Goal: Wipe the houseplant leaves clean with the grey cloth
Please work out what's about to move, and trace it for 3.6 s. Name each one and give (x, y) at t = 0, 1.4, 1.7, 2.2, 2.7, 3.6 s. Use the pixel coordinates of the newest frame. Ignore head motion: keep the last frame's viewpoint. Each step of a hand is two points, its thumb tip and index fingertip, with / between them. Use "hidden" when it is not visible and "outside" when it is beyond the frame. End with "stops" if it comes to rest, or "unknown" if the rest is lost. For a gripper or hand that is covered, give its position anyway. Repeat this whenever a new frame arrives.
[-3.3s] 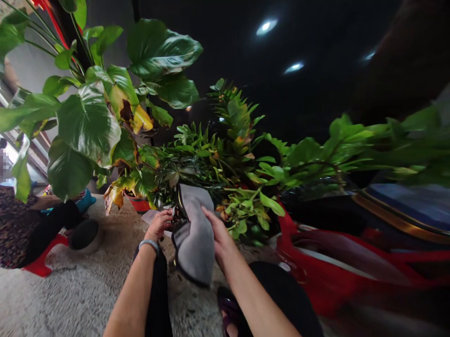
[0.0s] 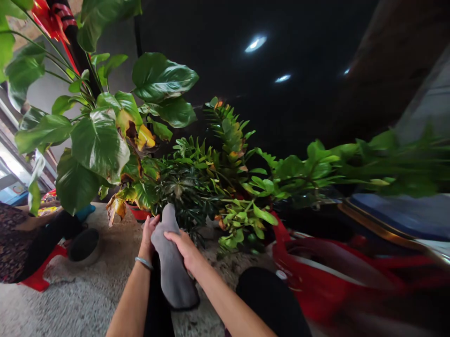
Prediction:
grey cloth with black trim: (172, 257) (169, 226) (197, 258) (208, 253) (204, 245) (197, 232)
right hand: (164, 233)/(163, 231) (167, 216)/(167, 214) (186, 235)/(184, 232) (206, 221)/(203, 223) unknown

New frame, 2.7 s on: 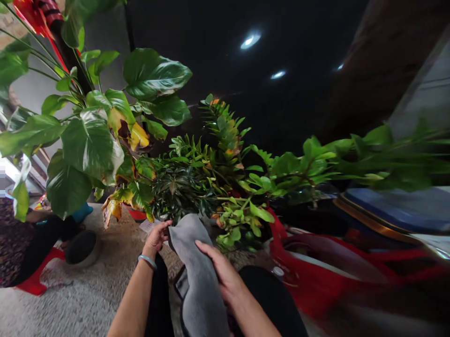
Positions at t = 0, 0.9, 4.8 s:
grey cloth with black trim: (198, 246) (191, 233) (168, 257)

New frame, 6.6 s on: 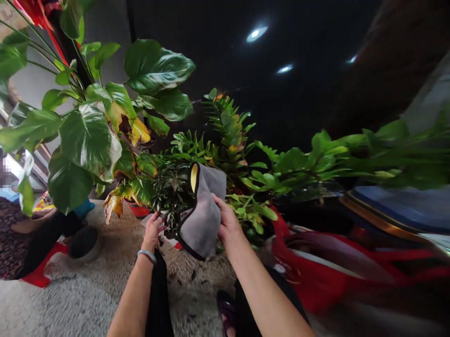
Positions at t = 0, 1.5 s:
grey cloth with black trim: (203, 213) (215, 243)
right hand: (206, 199)/(203, 198) (206, 216)/(205, 221)

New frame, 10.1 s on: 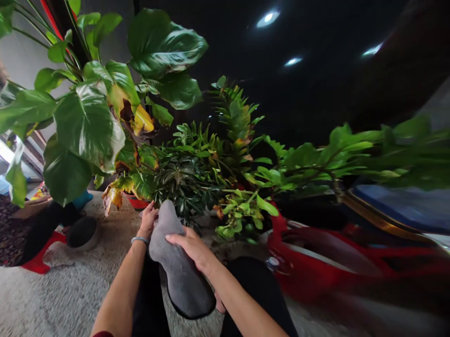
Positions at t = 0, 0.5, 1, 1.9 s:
grey cloth with black trim: (178, 259) (186, 268) (194, 271) (192, 280)
right hand: (167, 237)/(166, 234) (175, 244)/(174, 239) (196, 235)/(194, 242) (188, 250)/(188, 254)

